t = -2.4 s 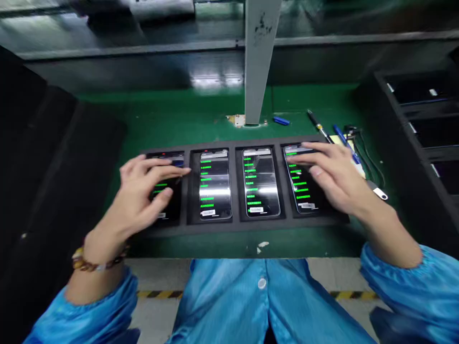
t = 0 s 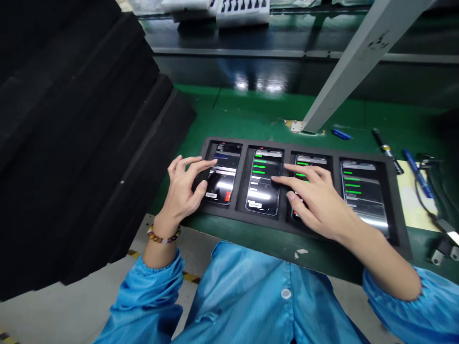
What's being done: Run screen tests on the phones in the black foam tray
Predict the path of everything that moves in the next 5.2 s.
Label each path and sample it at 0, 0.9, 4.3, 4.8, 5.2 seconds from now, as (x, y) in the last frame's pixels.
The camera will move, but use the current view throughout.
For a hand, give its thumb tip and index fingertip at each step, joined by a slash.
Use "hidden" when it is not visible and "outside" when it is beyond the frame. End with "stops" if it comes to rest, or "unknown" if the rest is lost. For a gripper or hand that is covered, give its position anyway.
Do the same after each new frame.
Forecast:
right hand: (293, 194)/(275, 181) (397, 227)/(374, 205) (394, 223)/(374, 203) (390, 216)/(371, 196) (385, 215)/(372, 193)

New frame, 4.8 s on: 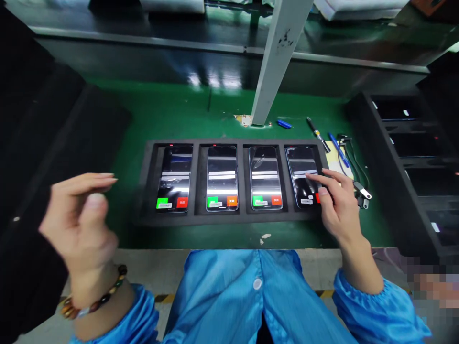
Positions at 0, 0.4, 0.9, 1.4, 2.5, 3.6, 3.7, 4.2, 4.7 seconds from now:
black foam tray with four slots: (243, 181) (243, 181) (243, 181) (243, 178) (240, 191) stops
smartphone with white label: (176, 178) (176, 178) (176, 178) (172, 173) (174, 184) (172, 189) (170, 190) (167, 187) (167, 187)
smartphone with white label: (222, 178) (222, 178) (222, 178) (222, 174) (216, 187) stops
smartphone with white label: (265, 178) (265, 178) (265, 178) (265, 174) (265, 188) stops
smartphone with white label: (305, 177) (305, 177) (305, 177) (307, 173) (306, 181) (309, 189) (308, 190) stops
left hand: (106, 191)/(120, 172) (152, 186)/(153, 173) (169, 157)/(173, 150) (147, 150)/(149, 150) (183, 155)/(183, 151) (180, 151)/(179, 154) (189, 152)/(188, 154) (212, 147)/(208, 153) (211, 147)/(207, 158)
right hand: (321, 189)/(309, 175) (319, 189)/(310, 173) (309, 150)/(301, 143) (324, 155)/(326, 145) (299, 150)/(294, 149) (304, 148)/(301, 161) (297, 149)/(296, 161) (272, 155)/(271, 163) (285, 154)/(279, 156)

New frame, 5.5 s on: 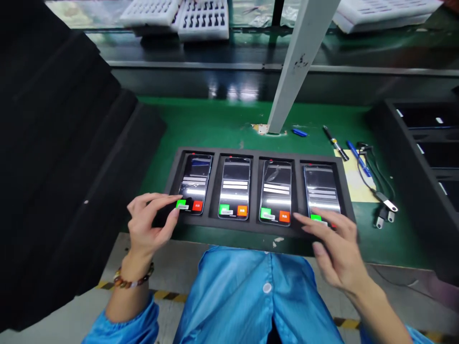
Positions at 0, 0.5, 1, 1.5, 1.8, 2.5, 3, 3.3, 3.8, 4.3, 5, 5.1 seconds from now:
black foam tray with four slots: (255, 191) (255, 191) (255, 192) (252, 180) stops
smartphone with white label: (235, 188) (235, 188) (234, 189) (233, 178) stops
smartphone with white label: (276, 192) (276, 192) (276, 192) (273, 180) stops
smartphone with white label: (323, 196) (323, 196) (323, 197) (317, 181) stops
left hand: (176, 210)/(178, 200) (173, 220)/(177, 205) (167, 197)/(170, 179) (171, 187)/(172, 172) (172, 181)/(174, 167) (175, 176)/(180, 171) (176, 175)/(182, 165) (172, 172)/(173, 157) (183, 173)/(176, 155) (206, 168)/(195, 140) (205, 160)/(203, 135) (204, 159)/(204, 138)
right hand: (312, 241)/(300, 229) (233, 230)/(222, 216) (338, 213)/(330, 195) (344, 224)/(324, 205) (344, 207)/(325, 191) (339, 200)/(322, 190) (296, 203)/(282, 192) (260, 196)/(247, 184) (276, 173)/(276, 160) (267, 171)/(279, 155) (261, 174)/(282, 155) (262, 174)/(281, 157)

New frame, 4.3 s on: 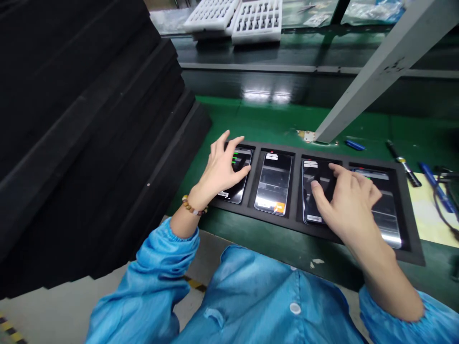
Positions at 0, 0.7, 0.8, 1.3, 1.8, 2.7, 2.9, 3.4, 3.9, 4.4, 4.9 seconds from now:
left hand: (247, 169)/(242, 140) (246, 161)/(248, 136) (245, 159)/(250, 139) (242, 159)/(246, 142) (286, 169)/(293, 140) (284, 163)/(282, 136) (232, 160)/(225, 145) (218, 174)/(223, 171) (247, 186)/(256, 177) (261, 179)/(270, 172) (260, 174)/(269, 160)
right hand: (316, 183)/(330, 167) (306, 184)/(333, 167) (306, 184)/(331, 169) (306, 182)/(338, 163) (352, 173)/(370, 155) (418, 178)/(418, 164) (409, 208)/(404, 187) (392, 207)/(378, 188) (409, 223)/(393, 200) (345, 204)/(330, 186) (395, 208)/(373, 190)

